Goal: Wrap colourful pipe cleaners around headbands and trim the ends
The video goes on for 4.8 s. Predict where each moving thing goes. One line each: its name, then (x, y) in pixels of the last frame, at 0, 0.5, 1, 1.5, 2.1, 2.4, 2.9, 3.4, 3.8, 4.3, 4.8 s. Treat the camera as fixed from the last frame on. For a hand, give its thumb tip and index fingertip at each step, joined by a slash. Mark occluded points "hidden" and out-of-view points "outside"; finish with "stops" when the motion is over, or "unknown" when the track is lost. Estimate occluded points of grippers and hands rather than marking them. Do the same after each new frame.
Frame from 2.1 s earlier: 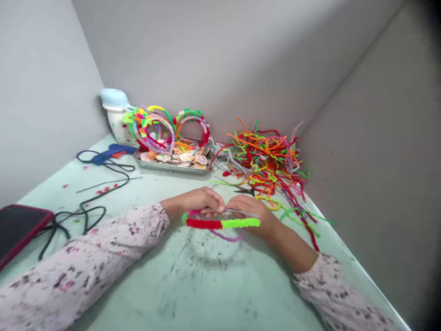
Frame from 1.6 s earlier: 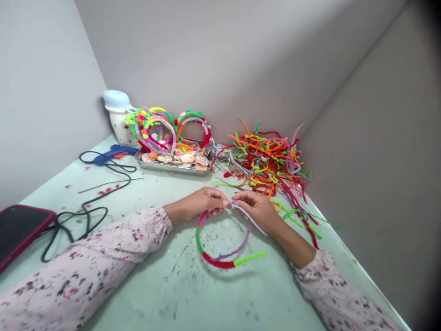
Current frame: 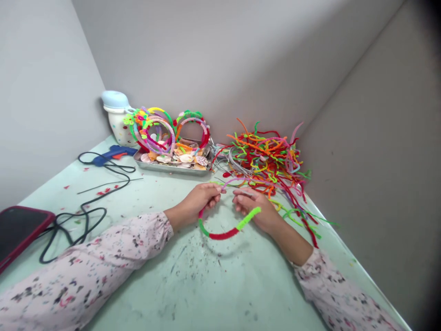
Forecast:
partly wrapped multicolour headband: (203, 228) (212, 239) (213, 240) (215, 240) (211, 240) (209, 239) (207, 241) (205, 239) (203, 237) (198, 226) (198, 229)
purple pipe cleaner: (236, 179) (238, 183) (236, 181) (238, 182) (240, 182) (241, 182) (242, 182) (252, 188) (259, 193) (273, 204) (274, 206)
left hand: (225, 192)/(224, 194) (230, 194)/(229, 202) (230, 195)/(228, 203) (229, 199)/(230, 200) (229, 200)/(231, 203) (228, 199)/(231, 202) (227, 200)/(230, 205) (227, 200)/(229, 206) (228, 201)/(230, 207) (227, 206)/(229, 210) (228, 206)/(226, 212)
right hand: (238, 197)/(234, 193) (233, 200)/(232, 198) (236, 198)/(235, 196) (238, 196)/(237, 197) (233, 198)/(229, 196) (232, 199)/(231, 196) (233, 201)/(231, 198) (233, 201)/(232, 200) (233, 203)/(231, 200) (232, 206)/(229, 205) (232, 207)/(228, 205)

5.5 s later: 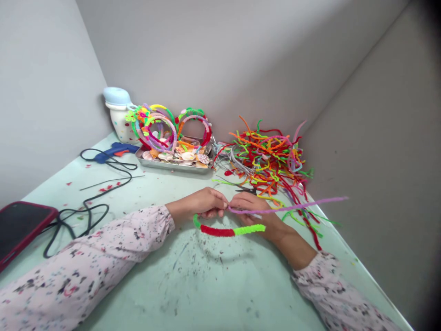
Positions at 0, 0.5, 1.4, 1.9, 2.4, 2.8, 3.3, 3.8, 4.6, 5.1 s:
partly wrapped multicolour headband: (196, 222) (202, 232) (211, 238) (211, 238) (210, 238) (209, 238) (209, 238) (211, 239) (208, 237) (202, 232)
purple pipe cleaner: (288, 208) (291, 214) (284, 247) (278, 252) (278, 255) stops
left hand: (229, 207)/(227, 213) (230, 202)/(231, 206) (228, 195)/(230, 202) (227, 195)/(230, 202) (226, 195)/(229, 202) (227, 196)/(228, 203) (227, 199)/(229, 205) (227, 198)/(227, 207) (229, 200)/(227, 207) (229, 204)/(227, 208)
right hand: (237, 211)/(227, 211) (235, 203)/(231, 201) (234, 196)/(233, 194) (232, 196)/(232, 193) (233, 198)/(231, 196) (234, 200)/(231, 198) (235, 203)/(232, 200) (232, 200)/(231, 200) (233, 203)/(233, 202) (234, 206)/(233, 205)

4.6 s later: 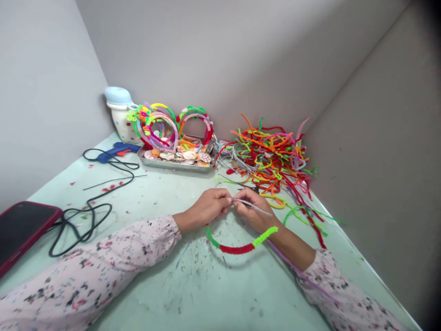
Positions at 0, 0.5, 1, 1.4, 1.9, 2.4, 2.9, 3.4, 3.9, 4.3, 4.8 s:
partly wrapped multicolour headband: (210, 237) (205, 233) (201, 231) (199, 229) (196, 229) (202, 220) (212, 230) (205, 238) (207, 239) (209, 238) (213, 243)
purple pipe cleaner: (283, 257) (282, 257) (283, 260) (282, 260) (282, 262) (278, 222) (255, 191) (265, 168) (259, 159) (255, 157) (273, 173)
left hand: (231, 201)/(229, 207) (231, 204)/(229, 209) (230, 207)/(227, 210) (231, 208)/(228, 211) (231, 208)/(228, 211) (231, 198)/(229, 203) (234, 191)/(229, 199) (236, 199)/(233, 206) (237, 204)/(233, 211) (236, 206)/(230, 212) (233, 202)/(231, 208)
right hand: (236, 204)/(235, 203) (236, 207)/(235, 206) (238, 210)/(233, 208) (238, 212)/(231, 210) (237, 214)/(229, 213) (246, 192)/(242, 192) (238, 194)/(234, 195) (239, 195)/(237, 199) (238, 198)/(239, 201) (238, 199)/(238, 202) (236, 202)/(236, 203)

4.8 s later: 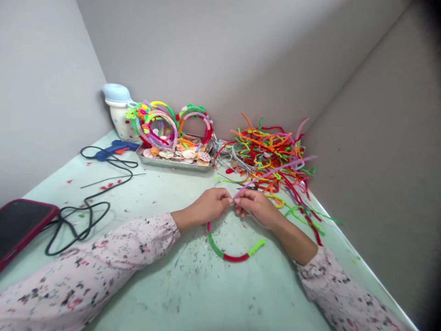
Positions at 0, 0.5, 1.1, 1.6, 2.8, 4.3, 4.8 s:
partly wrapped multicolour headband: (212, 242) (206, 241) (205, 239) (204, 238) (206, 239) (200, 241) (201, 241)
purple pipe cleaner: (272, 172) (290, 197) (289, 231) (288, 233) (245, 265) (237, 268) (238, 267)
left hand: (231, 201)/(229, 207) (230, 201)/(228, 210) (228, 204)/(223, 211) (226, 204)/(221, 210) (228, 205)/(222, 211) (231, 209)/(222, 214) (231, 209)/(224, 215)
right hand: (234, 201)/(235, 202) (234, 204)/(233, 204) (235, 208)/(232, 208) (234, 208)/(231, 207) (235, 209)/(231, 213) stops

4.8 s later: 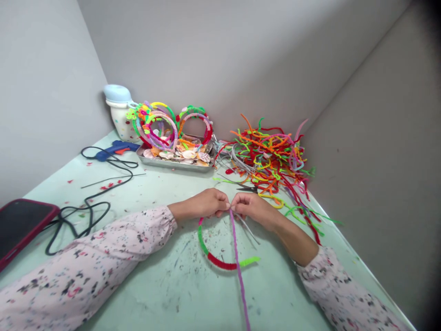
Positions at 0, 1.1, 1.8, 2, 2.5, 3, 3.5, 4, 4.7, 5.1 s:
partly wrapped multicolour headband: (201, 240) (202, 240) (206, 239) (207, 238) (205, 239) (206, 238) (206, 238) (208, 229) (207, 229) (204, 230)
purple pipe cleaner: (238, 267) (238, 268) (248, 266) (252, 266) (248, 266) (249, 265) (249, 264) (262, 240) (254, 230) (249, 229)
left hand: (231, 208)/(223, 214) (230, 208)/(221, 213) (230, 204)/(227, 207) (229, 205)/(226, 208) (229, 205)/(226, 208) (228, 205)/(226, 207) (227, 206)/(226, 207) (230, 194)/(226, 198) (229, 199)/(227, 203) (228, 202)/(229, 203)
right hand: (234, 210)/(233, 211) (233, 211)/(233, 212) (236, 208)/(233, 212) (235, 208)/(234, 212) (235, 208)/(233, 211) (235, 208)/(235, 209) (236, 209)/(233, 208) (238, 201)/(231, 197) (235, 202)/(230, 200) (239, 203)/(230, 201)

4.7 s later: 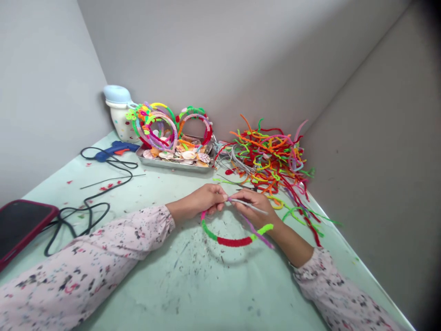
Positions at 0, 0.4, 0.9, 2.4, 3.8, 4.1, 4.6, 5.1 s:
partly wrapped multicolour headband: (206, 230) (203, 230) (204, 233) (210, 239) (206, 239) (207, 239) (206, 240) (203, 239)
purple pipe cleaner: (254, 230) (249, 229) (255, 219) (256, 188) (274, 198) (272, 193) (279, 226) (279, 234)
right hand: (235, 202)/(229, 200) (238, 203)/(229, 202) (242, 192)/(238, 190) (236, 194)/(236, 203) (237, 204)/(234, 204) (235, 204)/(233, 202) (239, 207)/(234, 207) (237, 210)/(232, 208)

